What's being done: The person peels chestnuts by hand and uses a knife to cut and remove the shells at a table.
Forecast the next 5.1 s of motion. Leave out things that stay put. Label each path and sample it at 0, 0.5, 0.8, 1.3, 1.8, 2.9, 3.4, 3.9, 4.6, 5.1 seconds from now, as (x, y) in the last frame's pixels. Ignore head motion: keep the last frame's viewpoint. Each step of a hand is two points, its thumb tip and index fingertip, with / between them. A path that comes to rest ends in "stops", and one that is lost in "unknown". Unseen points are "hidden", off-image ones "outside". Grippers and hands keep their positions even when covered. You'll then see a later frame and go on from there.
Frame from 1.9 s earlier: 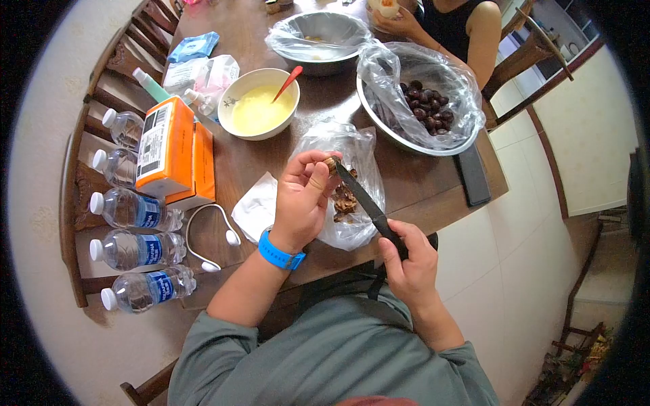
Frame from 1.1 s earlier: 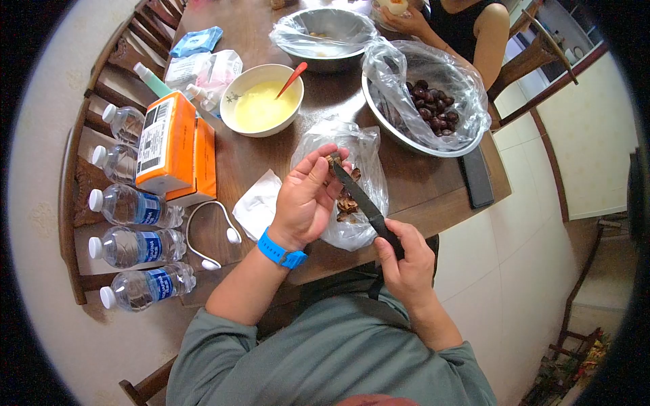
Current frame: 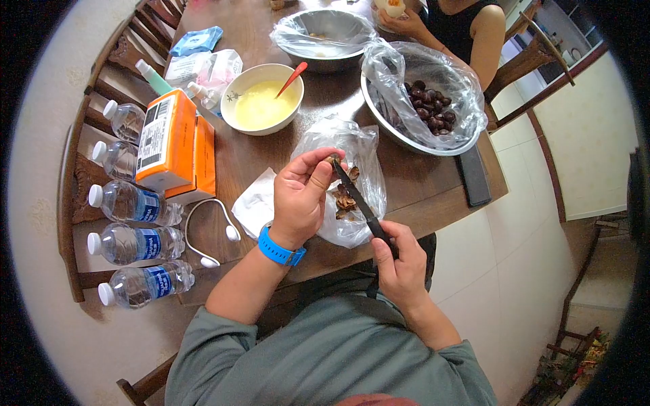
black knife: (366, 209) (370, 209) (377, 210) (377, 209) (397, 187) hidden hidden (383, 158) stops
chestnut: (334, 161) (335, 166) (332, 164) (342, 178) (343, 174) (347, 186) (345, 184) (335, 179) (343, 167) (350, 171)
left hand: (323, 165)/(334, 149) (322, 169)/(339, 153) (317, 166)/(334, 152) (350, 182)/(351, 163) (330, 175)/(346, 160) (338, 176)/(352, 178) (337, 170)/(345, 172) (320, 156)/(339, 171) (340, 167)/(350, 154) (344, 172)/(355, 166)
right hand: (376, 241)/(383, 224) (383, 242)/(384, 224) (391, 238)/(395, 220) (387, 240)/(393, 223) (404, 214)/(412, 202) (360, 189)/(354, 188) (354, 184)/(349, 183) (351, 186)/(345, 185) (351, 181)/(348, 179) (358, 178)/(351, 181)

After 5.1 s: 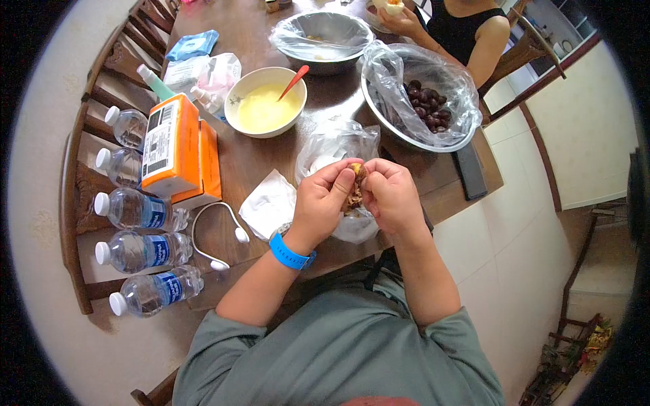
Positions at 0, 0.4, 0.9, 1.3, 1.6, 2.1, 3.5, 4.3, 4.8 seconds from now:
black knife: (388, 157) (388, 157) (388, 157) (388, 157) (388, 157) (388, 157) (388, 157) (388, 157) (409, 187)
chestnut: (356, 171) (349, 168) (346, 164) (341, 157) (343, 156) (354, 170) (353, 174) (345, 162) (342, 164)
left hand: (353, 171)/(361, 165) (333, 160)/(358, 166) (345, 167)/(349, 154) (331, 159)/(337, 145) (336, 164)/(338, 144) (352, 177)/(354, 155) (351, 175)/(354, 161) (333, 163)/(350, 145) (324, 158)/(343, 144)
right hand: (365, 176)/(358, 179) (362, 180)/(356, 180) (369, 179)/(361, 181) (353, 170)/(354, 168) (359, 164)/(355, 162) (363, 173)/(355, 167) (361, 174)/(354, 176) (380, 187)/(387, 179) (417, 207)/(425, 196)

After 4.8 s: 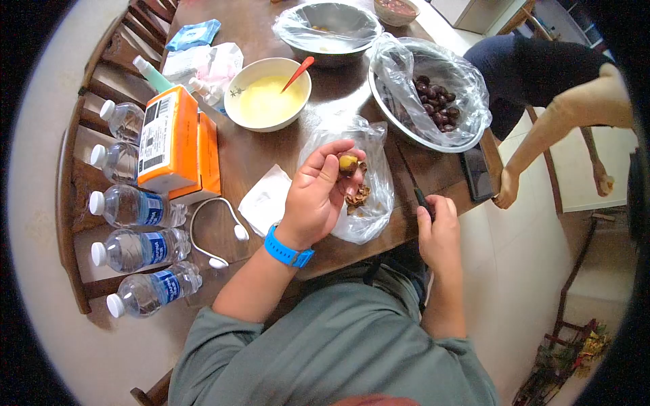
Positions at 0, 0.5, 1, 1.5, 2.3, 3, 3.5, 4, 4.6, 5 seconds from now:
black knife: (416, 189) (407, 148) (399, 145) (393, 194) (396, 201) (392, 206) (387, 203) (387, 205) (389, 201) (383, 209)
chestnut: (347, 163) (370, 173) (368, 169) (347, 154) (351, 161) (346, 158) stops
left hand: (329, 156)/(349, 142) (363, 179)/(367, 157) (359, 174)/(365, 157) (342, 161)/(343, 138) (360, 178)/(353, 144) (335, 164)/(346, 143) (331, 158)/(344, 141) (334, 164)/(346, 146) (358, 181)/(366, 162) (335, 162)/(347, 143)
right hand: (422, 208)/(431, 197) (380, 181)/(375, 172) (380, 176)/(377, 166) (403, 225)/(409, 199) (405, 231)/(410, 206) (400, 234)/(405, 208) (397, 233)/(404, 207) (396, 234)/(402, 207) (398, 230)/(409, 204) (396, 235)/(405, 209)

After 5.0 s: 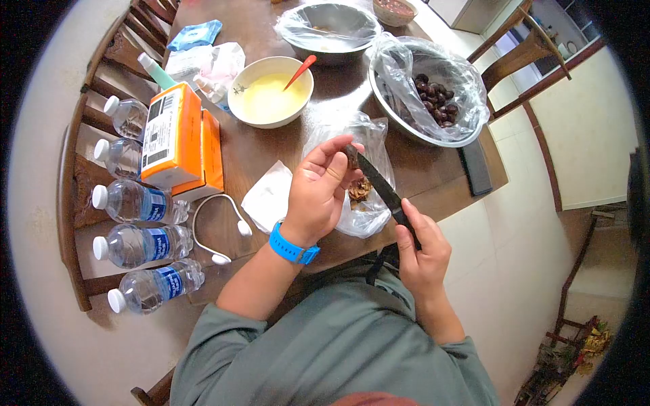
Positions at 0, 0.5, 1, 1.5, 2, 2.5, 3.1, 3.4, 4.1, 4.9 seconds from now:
black knife: (388, 196) (384, 199) (384, 200) (382, 194) (375, 198) (373, 211) (404, 188) (411, 181) hidden hidden
chestnut: (348, 154) (347, 153) (348, 156) (349, 152) (340, 152) (341, 153) (343, 151) (351, 153) (370, 170) (370, 167)
left hand: (339, 155)/(350, 137) (334, 155)/(350, 138) (339, 159)/(352, 142) (344, 160)/(353, 137) (339, 158)/(347, 140) (337, 158)/(349, 135) (330, 152)/(349, 132) (339, 152)/(355, 136) (370, 175)/(375, 157) (368, 174)/(371, 153)
right hand: (399, 227)/(407, 201) (397, 229)/(402, 204) (394, 229)/(400, 203) (395, 226)/(401, 200) (384, 228)/(389, 203) (389, 232)/(376, 210) (414, 216)/(414, 196) (420, 203)/(430, 190) (381, 178)/(383, 157) (385, 169)/(382, 156)

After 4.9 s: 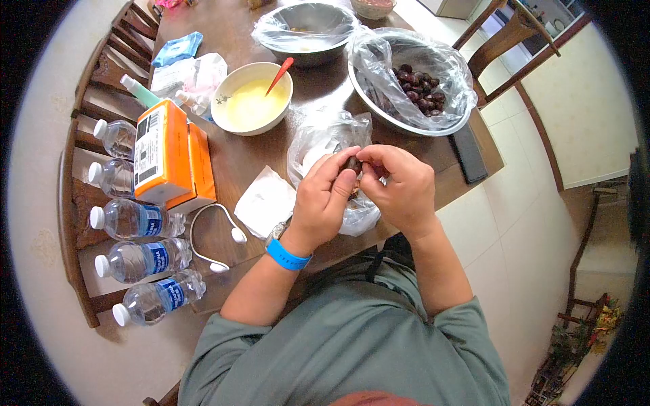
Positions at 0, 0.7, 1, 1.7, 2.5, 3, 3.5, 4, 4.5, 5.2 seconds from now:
chestnut: (352, 164) (337, 162) (336, 160) (342, 170) (351, 174) (349, 171) (347, 172) (340, 169) (320, 154) (347, 169)
left hand: (351, 172)/(353, 150) (320, 154)/(347, 147) (318, 154)/(345, 147) (323, 154)/(351, 155) (353, 172)/(353, 159) (349, 170)/(353, 160) (337, 165)/(351, 161) (326, 157)/(344, 157) (300, 144)/(323, 148) (352, 172)/(352, 150)
right hand: (367, 165)/(363, 152) (368, 160)/(366, 154) (368, 159)/(364, 154) (355, 165)/(349, 168) (363, 171)/(355, 171) (359, 172)/(353, 178) (359, 169)/(353, 177) (356, 171)/(352, 173) (357, 176)/(356, 175) (361, 171)/(353, 174)

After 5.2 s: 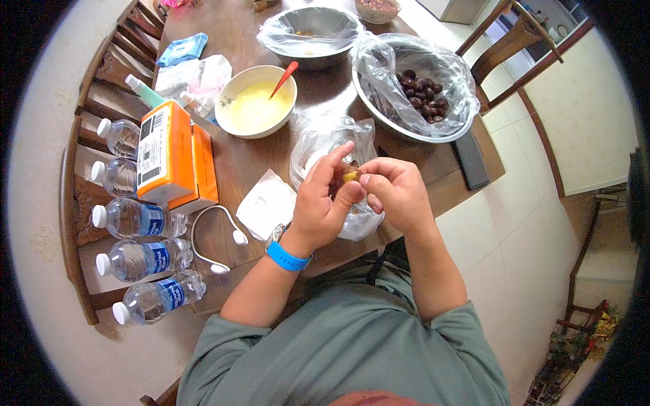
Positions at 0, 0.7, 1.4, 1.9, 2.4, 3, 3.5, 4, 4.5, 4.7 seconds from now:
chestnut: (349, 175) (357, 176) (354, 176) (348, 169) (340, 157) (352, 164) (352, 165) (346, 165) (357, 174) (357, 173)
left hand: (354, 178)/(354, 156) (360, 179)/(359, 163) (355, 176)/(358, 164) (341, 165)/(352, 154) (333, 160)/(339, 143) (353, 177)/(349, 150) (354, 179)/(351, 150) (350, 175)/(345, 141) (358, 184)/(361, 156) (358, 183)/(358, 156)
right hand: (363, 177)/(355, 180) (365, 177)/(361, 183) (365, 178)/(362, 184) (368, 170)/(358, 177) (357, 175)/(357, 178) (363, 167)/(355, 168) (362, 173)/(355, 173) (358, 180)/(361, 166) (367, 173)/(362, 174) (366, 170)/(360, 174)

